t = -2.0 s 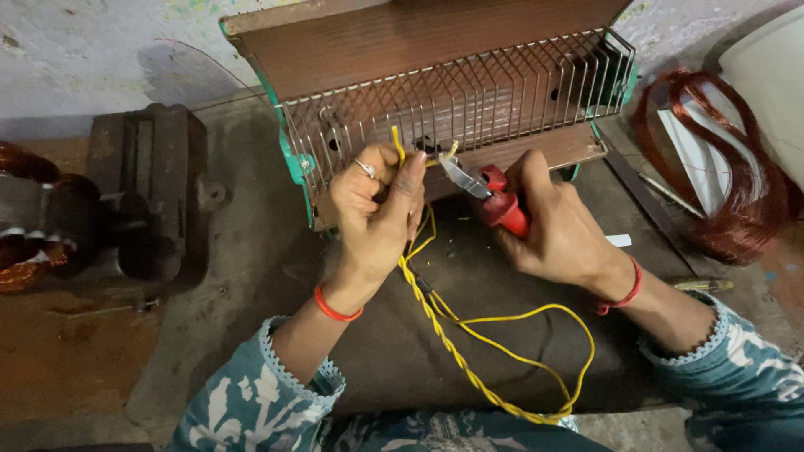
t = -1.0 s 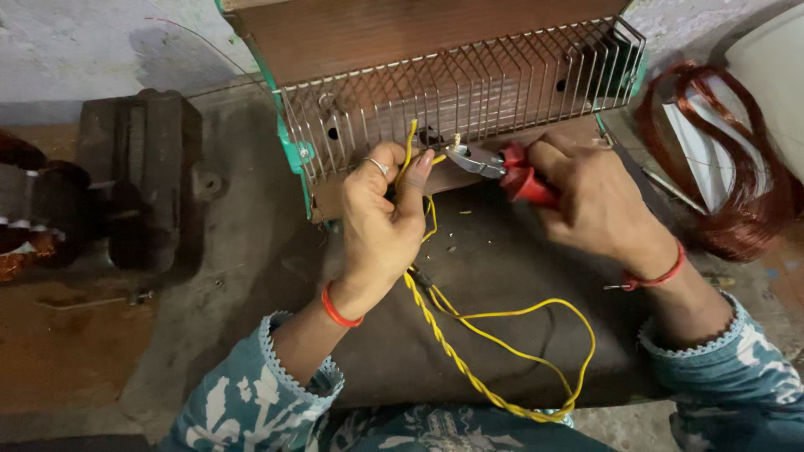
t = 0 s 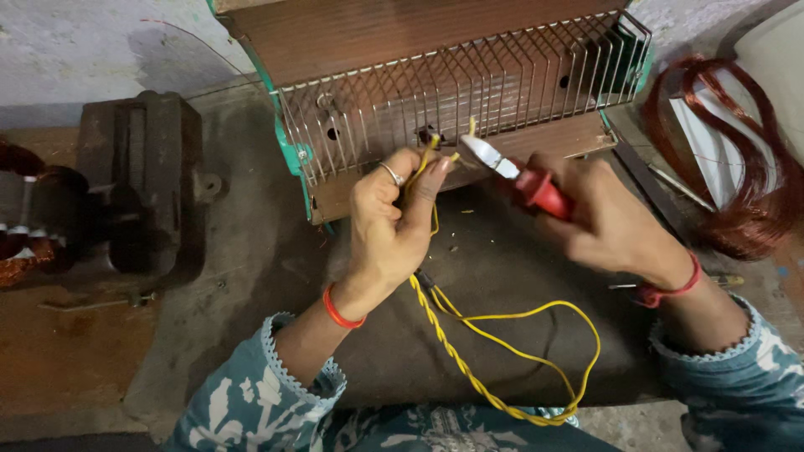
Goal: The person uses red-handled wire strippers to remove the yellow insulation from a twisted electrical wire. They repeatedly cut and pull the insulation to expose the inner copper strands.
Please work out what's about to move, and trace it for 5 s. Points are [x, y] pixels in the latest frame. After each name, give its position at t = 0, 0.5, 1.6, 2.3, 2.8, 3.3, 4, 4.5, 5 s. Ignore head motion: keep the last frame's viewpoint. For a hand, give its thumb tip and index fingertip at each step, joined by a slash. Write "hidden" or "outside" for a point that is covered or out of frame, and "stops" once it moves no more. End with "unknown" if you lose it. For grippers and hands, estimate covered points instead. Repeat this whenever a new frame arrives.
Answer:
red-handled wire cutters: [530, 185] [543, 191] [527, 264] stops
left hand: [443, 167]/[446, 174] [447, 174]/[450, 179] [445, 170]/[443, 183] [454, 175]/[449, 182] [461, 180]/[458, 186] [447, 171]/[445, 179] [460, 179]/[457, 190] [470, 185]/[463, 186] [452, 169]/[451, 176]
right hand: [549, 224]/[531, 197] [569, 236]/[532, 211] [471, 175]/[476, 150] [476, 183]/[473, 155] [496, 164]/[505, 185] [483, 180]/[514, 144] [493, 185]/[503, 170] [514, 169]/[516, 190] [478, 172]/[500, 147]

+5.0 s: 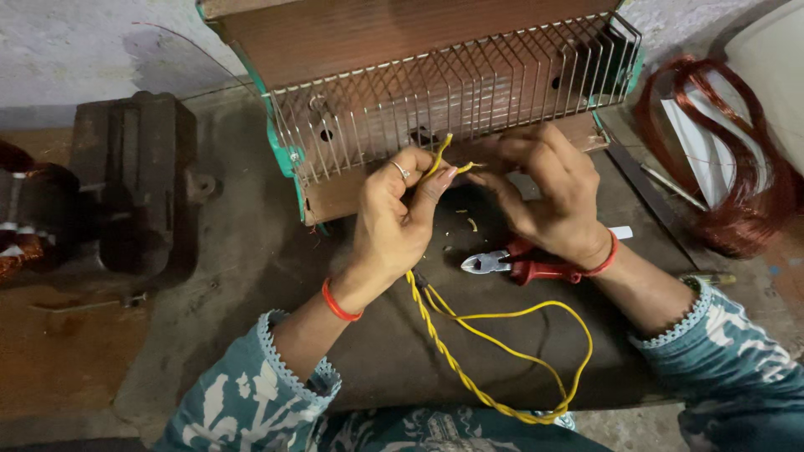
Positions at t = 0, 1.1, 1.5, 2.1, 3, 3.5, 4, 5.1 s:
red-handled wire cutters: [521, 265] [521, 265] [521, 265] [521, 265] [521, 265] [521, 265] [516, 258] [514, 248]
left hand: [448, 170]/[447, 176] [457, 180]/[452, 193] [454, 179]/[449, 194] [460, 187]/[457, 192] [491, 229]/[481, 225] [479, 209]/[468, 206] [449, 182]/[446, 163] [452, 191]/[443, 182]
right hand: [473, 173]/[495, 148] [512, 157]/[504, 144] [488, 185]/[489, 169] [492, 166]/[503, 185] [497, 172]/[506, 194] [511, 158]/[493, 174] [524, 291]/[494, 217] [542, 278]/[513, 185]

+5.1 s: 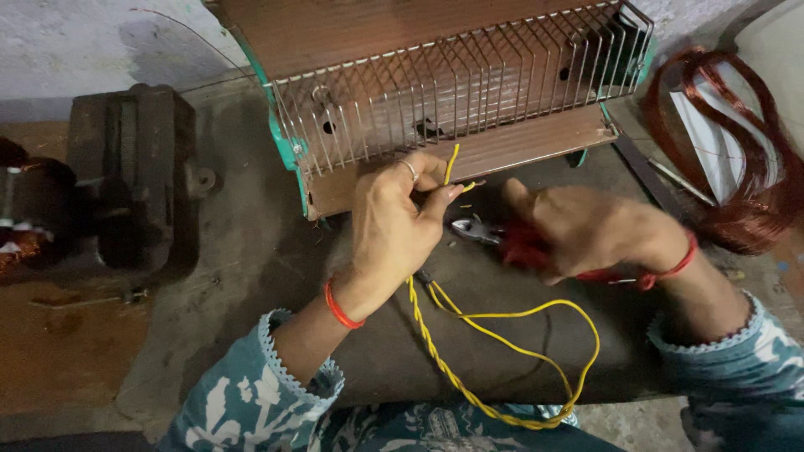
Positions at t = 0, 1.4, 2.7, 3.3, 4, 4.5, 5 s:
red-handled wire cutters: [518, 244] [529, 166] [519, 183] [517, 189] [514, 188] stops
left hand: [455, 186]/[445, 177] [455, 184]/[448, 165] [461, 186]/[456, 160] [455, 180]/[453, 168] [454, 175]/[445, 168] stops
right hand: [546, 274]/[516, 179] [558, 215]/[539, 177] [535, 220]/[522, 172] [539, 228]/[517, 190] [534, 232]/[514, 194] [536, 232]/[516, 198] [531, 234]/[510, 192]

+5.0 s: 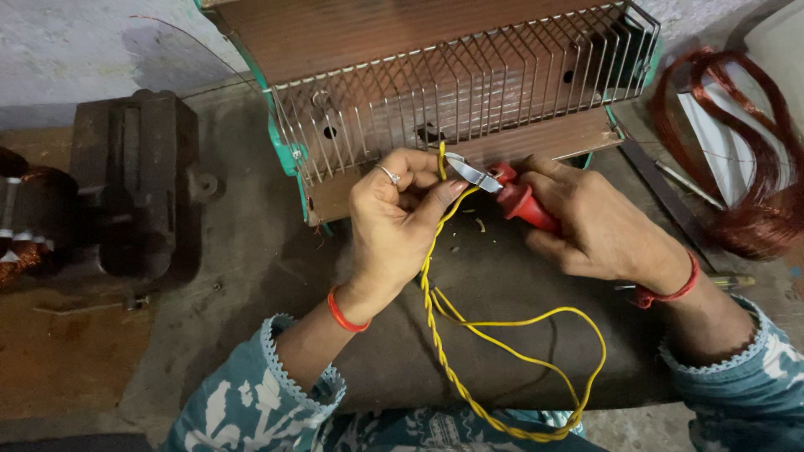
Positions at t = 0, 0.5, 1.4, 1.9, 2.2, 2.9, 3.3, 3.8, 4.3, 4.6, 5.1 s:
red-handled wire cutters: [513, 195] [511, 194] [520, 186] [520, 188] [517, 181] [525, 185] stops
right hand: [535, 240]/[515, 197] [534, 237]/[523, 196] [543, 219]/[533, 183] [549, 235]/[525, 183] [542, 217]/[547, 168] [556, 226]/[545, 189] [554, 228]/[528, 186] [553, 225]/[524, 186] [551, 227]/[522, 189] stops

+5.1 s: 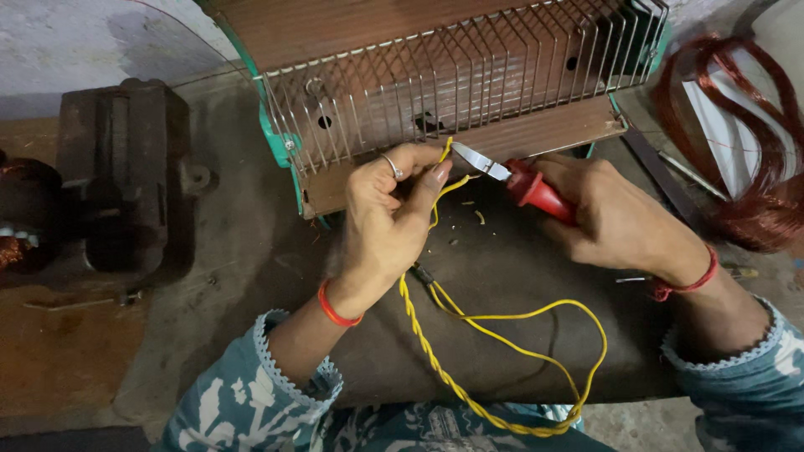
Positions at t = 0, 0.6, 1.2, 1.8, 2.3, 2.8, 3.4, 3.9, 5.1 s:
red-handled wire cutters: [525, 182] [520, 178] [520, 178] [519, 179] [517, 179] [511, 181] [520, 174] [532, 161] [522, 171]
left hand: [446, 168]/[451, 160] [442, 165]/[447, 157] [446, 164]/[449, 150] [445, 166]/[448, 152] [444, 166]/[449, 151] [444, 161]/[447, 151] [447, 159]/[446, 151] [454, 161]/[450, 151] [448, 163]/[444, 145]
right hand: [551, 227]/[522, 179] [549, 225]/[521, 172] [546, 224]/[519, 174] [545, 225]/[521, 183] [544, 227]/[518, 185] [537, 233]/[510, 186] [541, 221]/[514, 158] [554, 198]/[548, 157] [551, 216]/[532, 170]

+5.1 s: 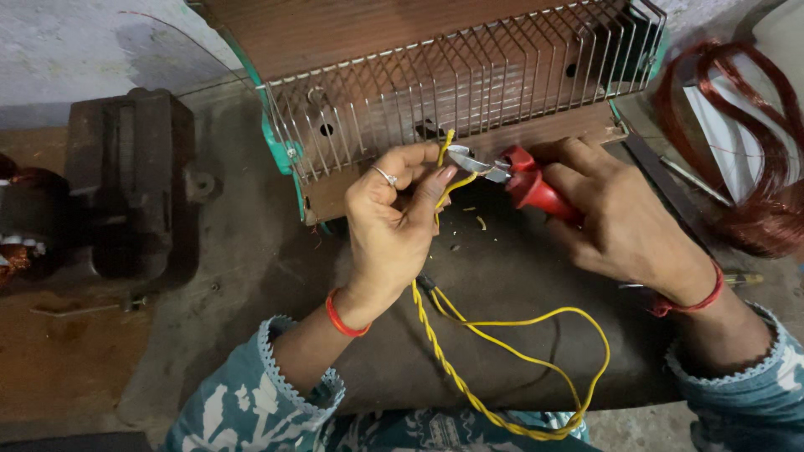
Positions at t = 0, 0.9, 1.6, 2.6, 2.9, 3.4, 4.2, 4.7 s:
red-handled wire cutters: [523, 180] [522, 181] [520, 184] [528, 184] [519, 199] stops
left hand: [448, 172]/[444, 155] [448, 173]/[440, 154] [447, 176]/[445, 156] [455, 179]/[452, 175] [448, 174]/[446, 170] [448, 172]/[451, 164] stops
right hand: [553, 224]/[533, 179] [547, 223]/[530, 178] [546, 231]/[524, 182] [541, 227]/[531, 191] [542, 242]/[519, 192] [542, 241]/[523, 192] [536, 237]/[518, 187] [536, 237]/[523, 186]

